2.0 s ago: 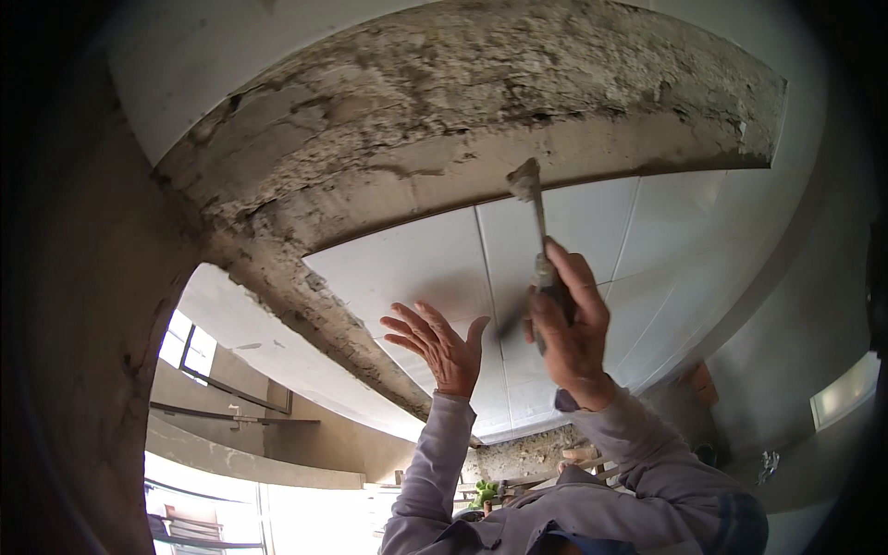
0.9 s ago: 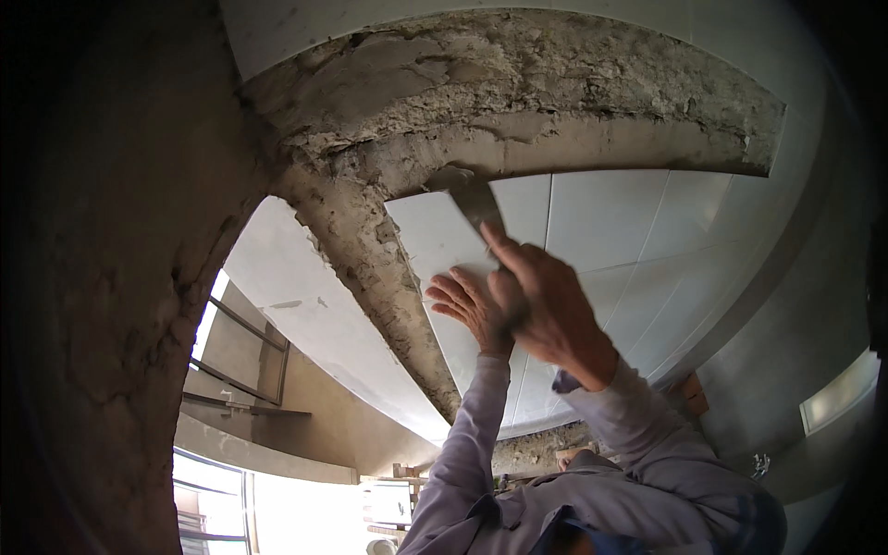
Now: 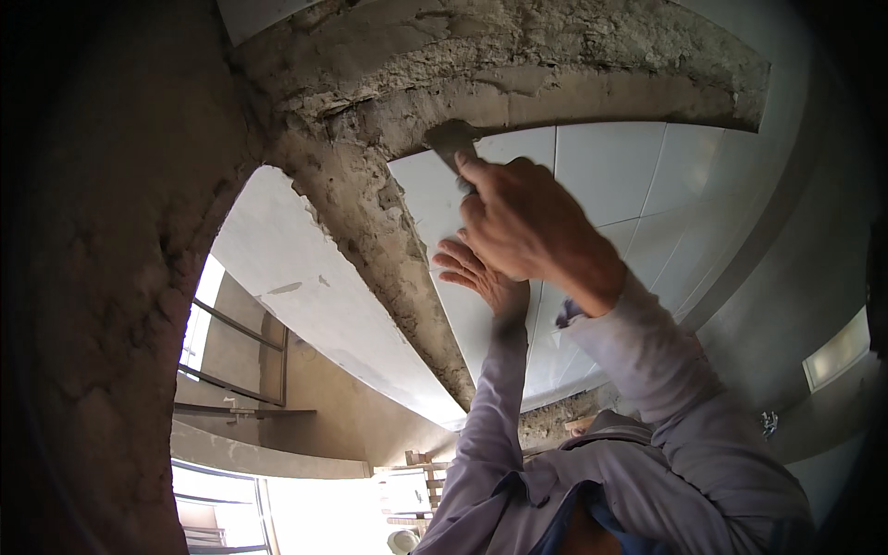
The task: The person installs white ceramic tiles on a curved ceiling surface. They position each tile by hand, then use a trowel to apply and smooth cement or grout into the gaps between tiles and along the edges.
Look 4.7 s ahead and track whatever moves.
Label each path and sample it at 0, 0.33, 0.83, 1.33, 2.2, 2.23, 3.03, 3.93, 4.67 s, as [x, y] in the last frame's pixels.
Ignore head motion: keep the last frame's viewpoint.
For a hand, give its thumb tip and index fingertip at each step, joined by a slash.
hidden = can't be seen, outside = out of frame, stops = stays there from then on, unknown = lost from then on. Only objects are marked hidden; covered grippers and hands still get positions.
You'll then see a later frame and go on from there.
putty knife with green and grey handle: [466, 169] [482, 182] [480, 190] [506, 170] [483, 174] [484, 172] [491, 162] [567, 143] [490, 185]
left hand: [514, 246]/[462, 236] [518, 243]/[458, 234] [509, 242]/[457, 235] [519, 242]/[456, 234] [528, 236]/[459, 229] [528, 236]/[459, 229] [522, 238]/[459, 230] [515, 213]/[460, 199] [509, 240]/[478, 207]
right hand: [481, 212]/[504, 214] [499, 216]/[532, 217] [492, 224]/[488, 178] [519, 192]/[520, 168] [500, 185]/[519, 183] [500, 183]/[519, 182] [493, 199]/[498, 145] [582, 158]/[558, 131] [487, 207]/[517, 211]

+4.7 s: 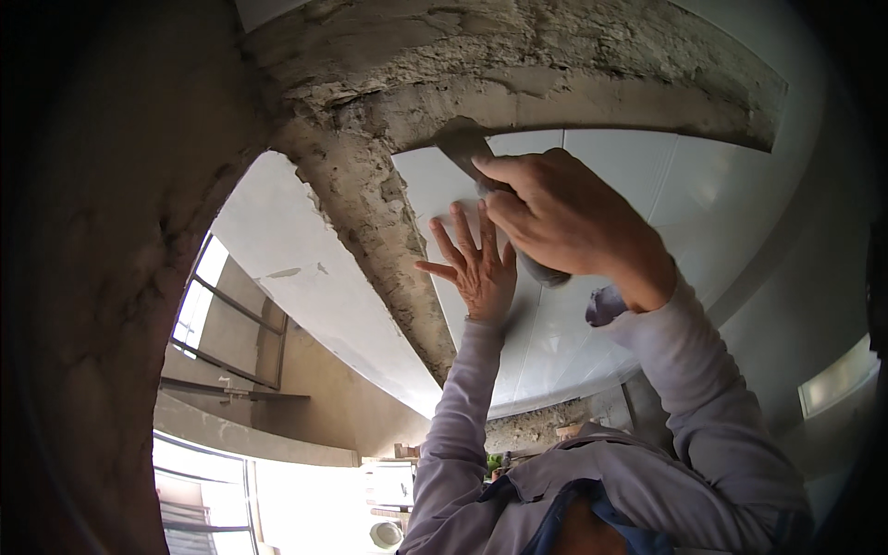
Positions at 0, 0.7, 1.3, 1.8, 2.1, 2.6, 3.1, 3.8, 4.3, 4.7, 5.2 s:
putty knife with green and grey handle: [491, 186] [528, 423] [510, 470] [497, 499] [491, 511] [497, 448] [437, 225] [438, 236] [438, 210] [413, 219] [430, 219]
left hand: [510, 242]/[481, 207] [581, 503]/[549, 503] [592, 488]/[572, 493] [590, 485]/[572, 491] [590, 487]/[571, 493] [573, 487]/[554, 490] [535, 478]/[520, 481] [488, 500]/[481, 494] [498, 439]/[477, 422] [483, 268]/[462, 225] [442, 264]/[462, 226]
right hand: [486, 207]/[517, 214] [548, 420]/[534, 415] [492, 502]/[490, 503] [495, 512]/[493, 515] [488, 507]/[490, 510] [520, 447]/[500, 448] [460, 238]/[421, 246] [452, 223]/[428, 233] [446, 189]/[426, 201] [421, 194]/[404, 210] [439, 200]/[423, 209]

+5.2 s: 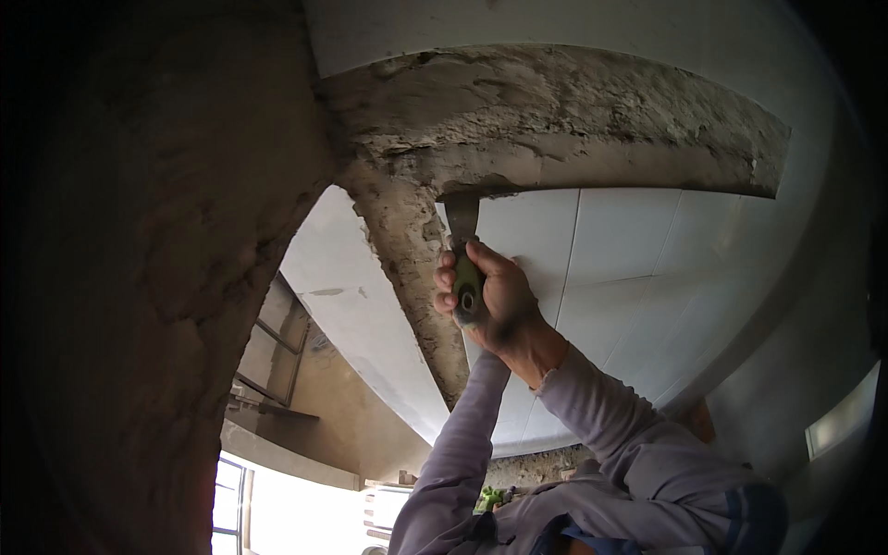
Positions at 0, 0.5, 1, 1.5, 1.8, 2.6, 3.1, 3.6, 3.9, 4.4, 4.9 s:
putty knife with green and grey handle: [465, 258] [481, 269] [514, 228] [481, 263] [497, 250] [483, 274] [512, 269] [479, 247] [499, 259] [467, 249] [477, 246]
left hand: [469, 297]/[489, 267] [515, 282]/[488, 255] [540, 290]/[510, 257] [541, 288]/[509, 262] [536, 278]/[504, 254] [521, 292]/[504, 263] [542, 290]/[502, 260] [515, 279]/[503, 262] [506, 290]/[490, 262] [540, 286]/[508, 260] [491, 290]/[493, 265]
right hand: [472, 243]/[459, 249] [494, 257]/[476, 259] [505, 225]/[508, 231] [474, 253]/[475, 259] [494, 227]/[490, 243] [472, 254]/[472, 264] [504, 248]/[502, 261] [468, 235]/[466, 241] [488, 250]/[488, 258] [469, 267]/[487, 259] [472, 230]/[470, 239]

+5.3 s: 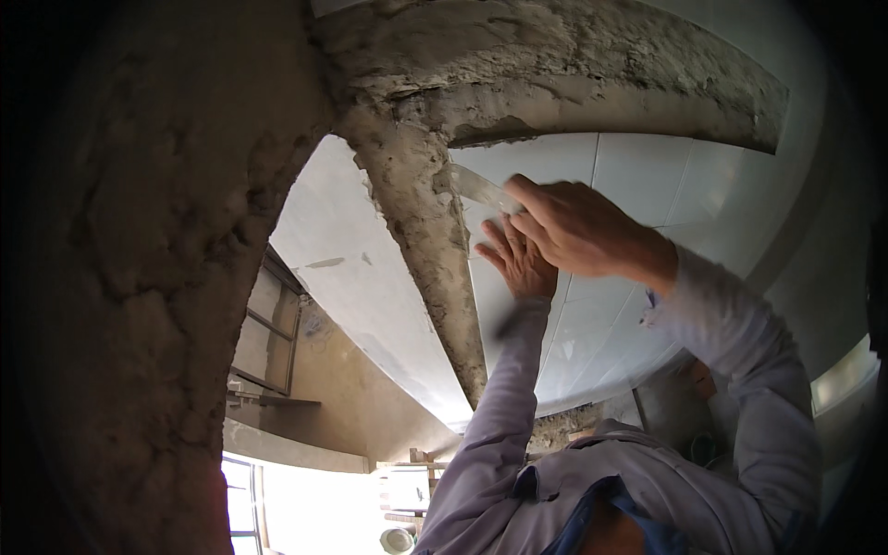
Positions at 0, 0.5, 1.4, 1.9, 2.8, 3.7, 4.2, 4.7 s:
putty knife with green and grey handle: [512, 207] [518, 185] [536, 99] [558, 183] [672, 326] [552, 467] [509, 501] [509, 499]
left hand: [546, 239]/[519, 211] [554, 237]/[521, 208] [555, 254]/[526, 214] [558, 256]/[532, 211] [635, 221]/[637, 188] [609, 499]/[583, 505] [612, 478]/[591, 484] [609, 472]/[592, 477]
right hand: [517, 227]/[525, 209] [531, 209]/[539, 190] [567, 101]/[546, 90] [556, 181]/[549, 179] [659, 329]/[667, 325] [583, 424]/[561, 415] [516, 495]/[514, 496] [509, 507]/[508, 509]

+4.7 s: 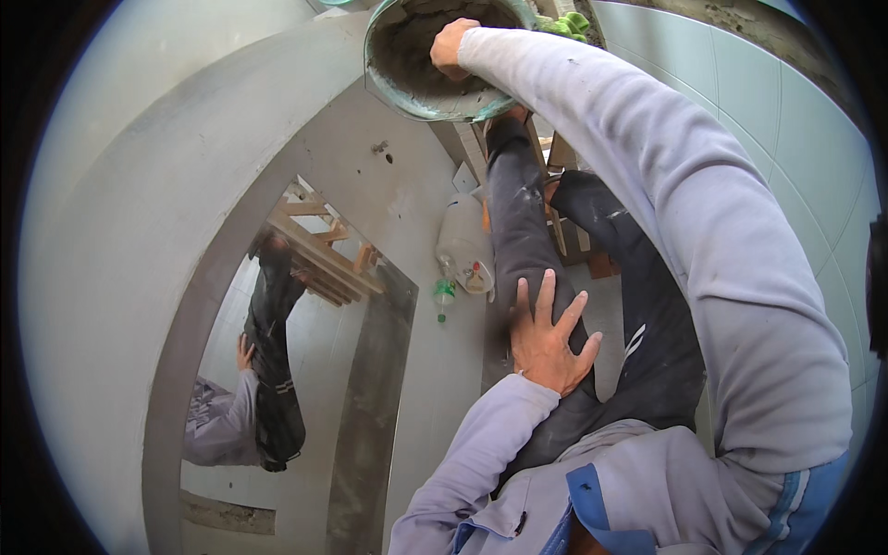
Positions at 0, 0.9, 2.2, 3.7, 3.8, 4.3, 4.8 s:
putty knife with green and grey handle: [505, 82] [529, 92] hidden hidden hidden hidden hidden
left hand: [594, 340]/[586, 298] [572, 329]/[568, 292] [660, 200]/[650, 142] unknown
right hand: [466, 66]/[459, 63] [558, 86]/[507, 83] unknown

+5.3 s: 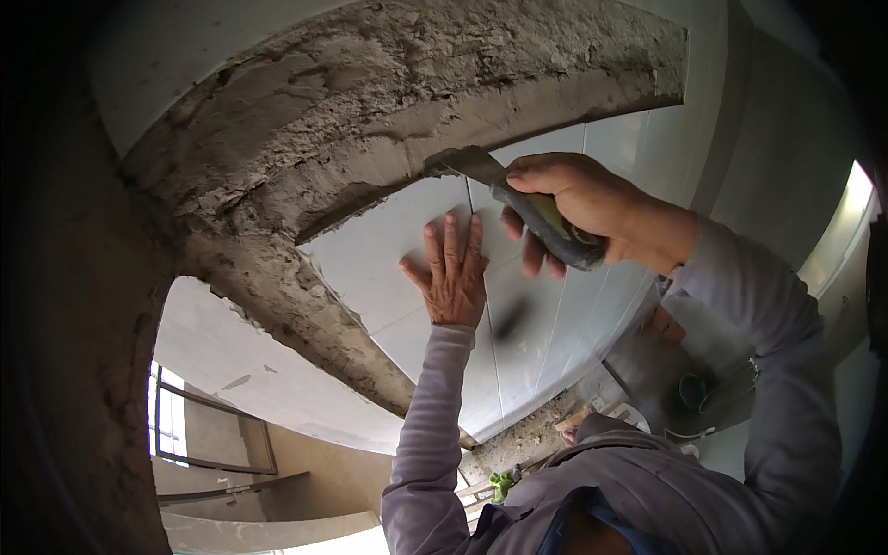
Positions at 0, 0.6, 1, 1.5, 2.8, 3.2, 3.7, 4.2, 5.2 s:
putty knife with green and grey handle: [512, 194] [529, 194] [518, 193] [571, 358] hidden [530, 517] [500, 502] [507, 409] [478, 269]
left hand: [482, 257]/[477, 220] [488, 257]/[479, 219] [506, 308]/[496, 266] [551, 479]/[539, 472] [603, 469]/[587, 478] [604, 469]/[589, 478] [591, 478]/[574, 484] [531, 446]/[509, 437] [468, 297]/[447, 268]
right hand: [515, 176]/[509, 201] [533, 179]/[526, 201] [518, 186]/[512, 204] [584, 377]/[577, 357] [519, 520]/[519, 519] [523, 519]/[524, 522] [496, 492]/[497, 499] [535, 401]/[517, 407] [485, 263]/[472, 282]

